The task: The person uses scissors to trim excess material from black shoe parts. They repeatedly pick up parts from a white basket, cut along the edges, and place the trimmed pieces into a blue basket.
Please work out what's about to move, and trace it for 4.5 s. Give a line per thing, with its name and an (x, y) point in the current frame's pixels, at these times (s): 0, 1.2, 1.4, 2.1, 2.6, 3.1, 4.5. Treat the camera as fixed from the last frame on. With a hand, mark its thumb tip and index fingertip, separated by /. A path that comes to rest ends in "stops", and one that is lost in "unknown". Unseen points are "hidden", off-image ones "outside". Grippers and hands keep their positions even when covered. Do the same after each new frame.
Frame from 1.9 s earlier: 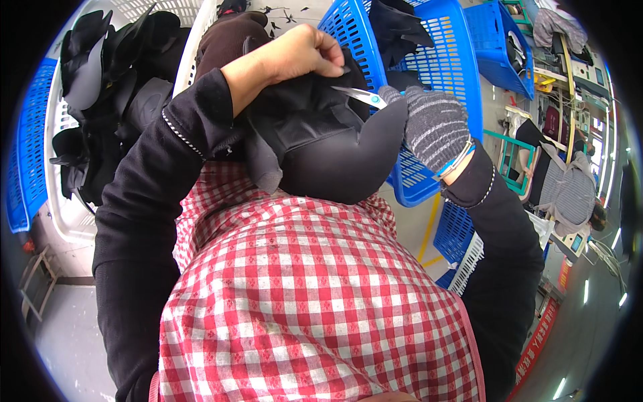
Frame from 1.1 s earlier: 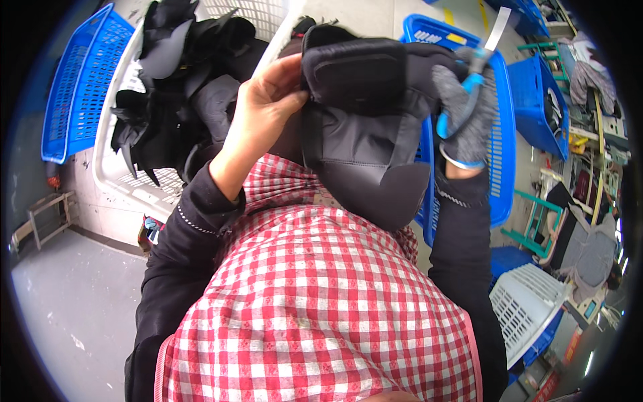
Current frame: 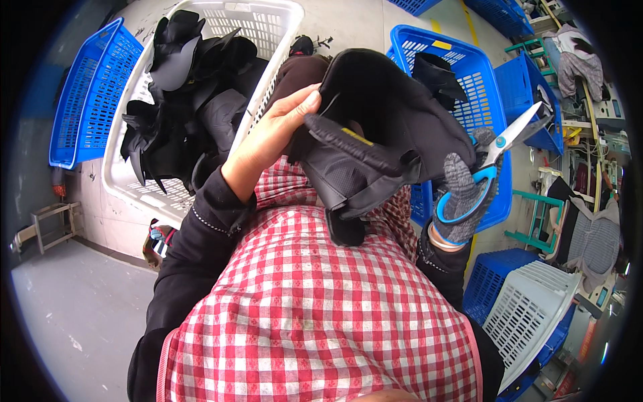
blue-handled scissors: (499, 144) (493, 168) (481, 144) (413, 125) (410, 131) (405, 146) (418, 153)
black shoe upper: (377, 136) (436, 113) stops
black shoe upper: (225, 111) (203, 80) (173, 69) (356, 109) (339, 110) (348, 113) (360, 118)
left hand: (320, 95)/(338, 87) (186, 114)/(182, 101) (168, 93)/(164, 81) (324, 120)/(320, 85) (356, 148)/(359, 140) (369, 155)/(371, 143) (375, 157)/(375, 151)
right hand: (440, 154)/(474, 132) (494, 152)/(492, 153) (465, 130)/(468, 127) (413, 136)/(415, 122) (391, 141)/(395, 125) (393, 170)/(391, 152) (438, 150)/(420, 138)

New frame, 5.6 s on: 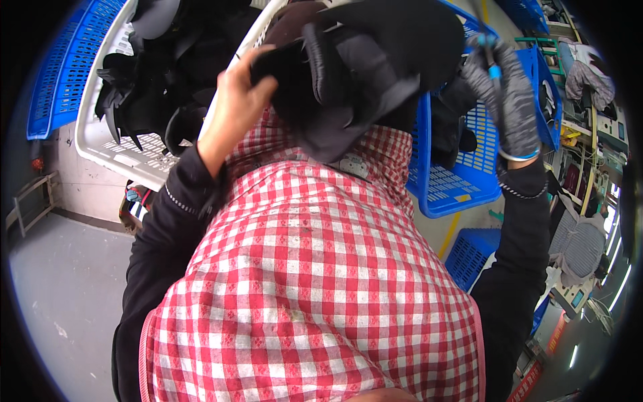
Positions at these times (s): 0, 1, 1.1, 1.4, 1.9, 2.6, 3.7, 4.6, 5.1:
blue-handled scissors: (488, 48) (348, 34) (349, 34) (402, 64) (464, 92) (435, 76) (423, 76) (390, 68) (390, 113)
black shoe upper: (357, 75) (350, 129) (351, 128) (377, 124) (397, 131) (406, 126) (396, 121) (326, 31) (335, 45)
left hand: (268, 84)/(270, 56) (309, 87)/(293, 70) (310, 83)/(293, 65) (367, 63)/(368, 46) (392, 67)/(400, 59) (394, 60)/(402, 62) (394, 28)/(389, 25) (332, 104)/(337, 88) (322, 58)/outside
right hand: (469, 66)/(471, 41) (364, 78)/(348, 54) (363, 77)/(347, 52) (381, 92)/(372, 64) (483, 121)/(474, 85) (468, 95)/(460, 78) (452, 92)/(452, 84) (349, 96)/(369, 62) (372, 136)/(375, 111)

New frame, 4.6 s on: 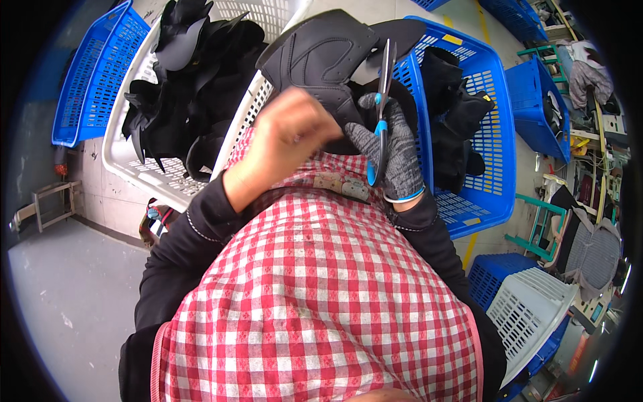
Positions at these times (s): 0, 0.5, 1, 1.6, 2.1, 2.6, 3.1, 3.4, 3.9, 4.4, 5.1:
blue-handled scissors: (380, 100) (386, 142) (378, 146) (384, 144) (391, 140) (521, 128) (393, 98) (402, 126) (415, 156) (404, 155) (399, 145)
black shoe upper: (323, 72) (332, 84) (342, 86) (346, 86) (351, 87) (331, 74) (351, 71) (352, 87) (366, 109) stops
left hand: (331, 135)/(334, 121) (322, 96)/(309, 25) (334, 96)/(324, 22) (340, 94)/(336, 22) (340, 89)/(344, 25) (336, 41)/(347, 22) (353, 100)/(359, 67) (314, 92)/(348, 66) (359, 101)/(363, 73) (333, 105)/(359, 62) (335, 106)/(358, 63)
right hand: (347, 128)/(362, 97) (371, 164)/(372, 141) (366, 171)/(369, 148) (372, 168)/(376, 143) (391, 155)/(391, 134) (520, 130)/(494, 121) (373, 128)/(379, 100) (404, 139)/(390, 129) (406, 185)/(402, 161) (408, 152)/(391, 165) (410, 150)/(391, 156)

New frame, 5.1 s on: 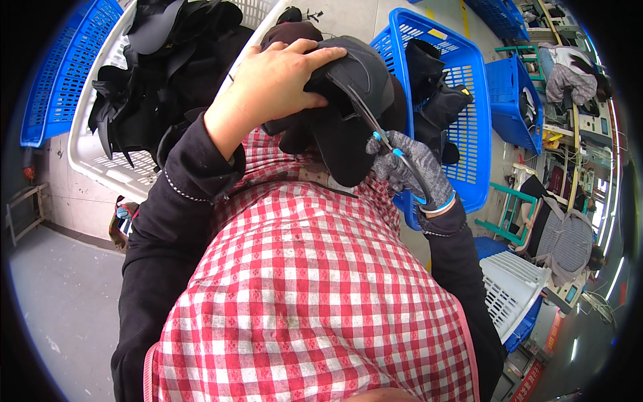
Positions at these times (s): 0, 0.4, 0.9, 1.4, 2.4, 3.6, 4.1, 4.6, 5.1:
blue-handled scissors: (381, 137) (380, 130) (377, 128) (358, 119) (359, 117) (370, 127) (368, 128) (365, 128) (345, 129)
black shoe upper: (347, 95) (346, 97) (344, 95) (325, 62) (323, 62) (326, 68) (327, 69) (331, 68) (325, 76)
left hand: (314, 94)/(342, 49) (321, 96)/(345, 54) (307, 103)/(327, 45) (285, 83)/(297, 29) (296, 87)/(297, 32) (298, 93)/(311, 49) (297, 94)/(310, 67) (299, 96)/(314, 69) (278, 97)/(290, 74)
right hand: (393, 142)/(372, 147) (385, 148)/(373, 141) (387, 141)/(372, 139) (359, 145)/(348, 123) (359, 142)/(354, 119) (378, 144)/(365, 143) (375, 130)/(361, 142) (375, 132)/(360, 147) (353, 145)/(339, 141)

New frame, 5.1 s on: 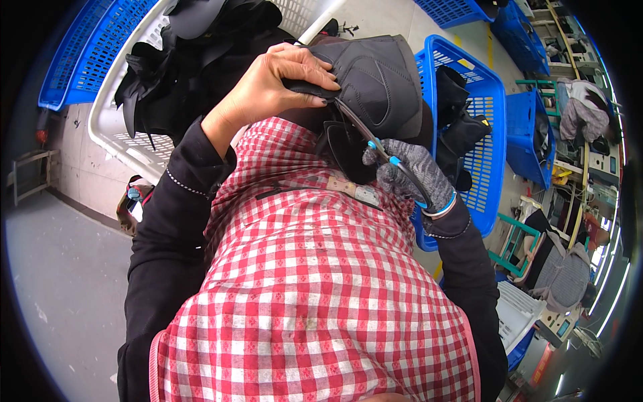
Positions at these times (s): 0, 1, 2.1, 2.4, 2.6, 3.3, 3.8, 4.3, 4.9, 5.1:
blue-handled scissors: (375, 145) (361, 146) (413, 107) (403, 121) (402, 135) (383, 149) (379, 149) (383, 153) (392, 156) (452, 168)
black shoe upper: (364, 92) (362, 98) (340, 75) (350, 86) (351, 90) (370, 100) (370, 101) (371, 104) (377, 103) (388, 106)
left hand: (316, 105)/(332, 85) (305, 93)/(327, 83) (338, 112)/(346, 61) (360, 101)/(361, 75) (362, 92)/(367, 79) (368, 106)/(372, 101) (367, 108)/(374, 105) (369, 112)/(375, 110) (379, 119)/(382, 111) (384, 99)/(398, 87)
right hand: (380, 161)/(366, 155) (358, 185)/(361, 147) (413, 124)/(395, 107) (401, 141)/(392, 120) (400, 154)/(385, 128) (384, 157)/(370, 151) (389, 151)/(369, 154) (382, 161)/(368, 158) (403, 162)/(387, 156) (448, 174)/(424, 164)

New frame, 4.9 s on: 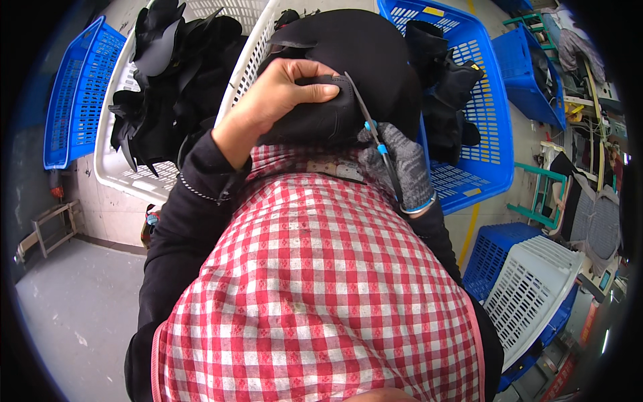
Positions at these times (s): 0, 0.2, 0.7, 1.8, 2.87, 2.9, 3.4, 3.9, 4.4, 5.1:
blue-handled scissors: (371, 126) (430, 120) (370, 125) (388, 132) (395, 133) (395, 133) (394, 128) (390, 123) (373, 121) (373, 114)
black shoe upper: (334, 76) (340, 76) (333, 87) (342, 90) (347, 90) (348, 90) (347, 91) (347, 91) (340, 91) (338, 86)
left hand: (340, 91)/(344, 83) (332, 70)/(345, 53) (336, 84)/(340, 68) (344, 90)/(351, 72) (350, 85)/(353, 78) (351, 84)/(353, 78) (345, 84)/(357, 58) (349, 87)/(364, 53) (345, 88)/(356, 49) (302, 18)/(307, 16)
right hand: (383, 128)/(368, 127) (427, 129)/(398, 124) (373, 152)/(354, 132) (402, 136)/(376, 131) (401, 156)/(386, 142) (400, 155)/(386, 143) (395, 146)/(392, 124) (395, 142)/(390, 120) (391, 143)/(356, 140) (384, 133)/(356, 131)

